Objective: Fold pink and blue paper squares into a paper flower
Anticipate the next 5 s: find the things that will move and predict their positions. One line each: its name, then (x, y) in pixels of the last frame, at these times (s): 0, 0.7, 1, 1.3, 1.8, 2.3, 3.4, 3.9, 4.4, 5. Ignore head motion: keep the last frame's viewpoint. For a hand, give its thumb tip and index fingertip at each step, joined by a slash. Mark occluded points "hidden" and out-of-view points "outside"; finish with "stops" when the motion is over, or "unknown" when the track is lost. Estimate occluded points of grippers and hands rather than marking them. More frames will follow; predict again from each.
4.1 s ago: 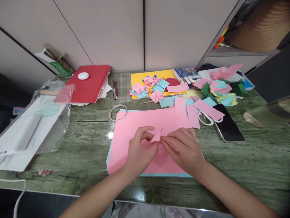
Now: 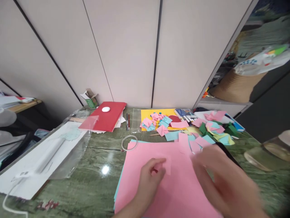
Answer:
pink folded paper piece: (164, 165) (158, 159) (163, 166) (171, 173) (168, 168) (170, 169) (167, 166) (167, 167) (169, 168) (170, 169)
blue folded paper piece: (167, 121) (167, 118) (174, 136) (175, 163) (175, 166) (175, 166) (177, 168) (178, 169) (178, 170) (179, 173)
left hand: (164, 168)/(166, 161) (159, 163)/(160, 155) (164, 169)/(164, 164) (171, 178)/(171, 173) (167, 172)/(169, 167) (168, 172)/(171, 168) (168, 170)/(168, 164) (169, 171)/(170, 165) (170, 172)/(172, 166) (168, 175)/(172, 167)
right hand: (188, 147)/(184, 144) (167, 117)/(169, 113) (184, 140)/(180, 139) (187, 172)/(181, 169) (182, 170)/(184, 171) (182, 173)/(178, 174) (184, 175)/(179, 172) (182, 179)/(177, 174) (181, 178)/(179, 176) (182, 177)/(180, 177)

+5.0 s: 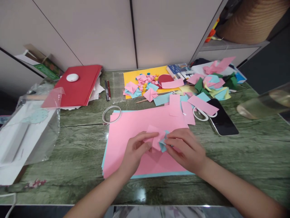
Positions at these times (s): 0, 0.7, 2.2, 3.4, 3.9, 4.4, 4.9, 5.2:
pink folded paper piece: (155, 137) (156, 137) (160, 171) (163, 149) (157, 140) (158, 141) stops
blue folded paper piece: (165, 140) (165, 143) (178, 165) (178, 151) (168, 142) (169, 141) (170, 142) (171, 142)
left hand: (152, 143)/(158, 135) (156, 145)/(160, 135) (161, 169)/(156, 161) (162, 157)/(162, 159) (161, 147)/(159, 140) (161, 147)/(159, 140) (162, 149)/(161, 141) (163, 150)/(162, 142)
right hand: (168, 143)/(166, 145) (168, 143)/(165, 145) (180, 175)/(179, 187) (181, 164)/(177, 168) (168, 144)/(168, 146) (168, 143)/(169, 145) (169, 146)/(169, 149) (169, 145)/(169, 148)

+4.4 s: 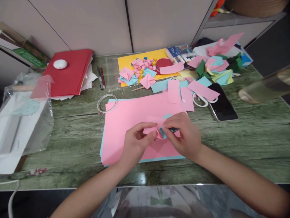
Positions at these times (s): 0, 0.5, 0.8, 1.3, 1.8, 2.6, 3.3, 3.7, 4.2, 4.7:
pink folded paper piece: (154, 127) (155, 127) (156, 128) (156, 129) (156, 128) (156, 130) (156, 131) (154, 129) (152, 126) (150, 122)
blue folded paper piece: (165, 126) (167, 127) (168, 127) (168, 127) (168, 127) (169, 126) (171, 127) (169, 124) (165, 120) (164, 117)
left hand: (157, 133)/(156, 126) (158, 135)/(158, 127) (159, 136)/(159, 128) (159, 135)/(159, 128) (160, 136)/(159, 128) (158, 136)/(159, 130) (157, 140)/(161, 135) (157, 139)/(159, 131) (154, 135)/(156, 127) (153, 131)/(154, 125)
right hand: (165, 128)/(166, 130) (166, 131)/(166, 133) (166, 130)/(165, 133) (165, 129)/(166, 133) (165, 133)/(165, 136) (167, 137)/(165, 138) (173, 139)/(171, 145) (173, 135)/(172, 138) (169, 129)/(167, 126) (165, 124)/(168, 111)

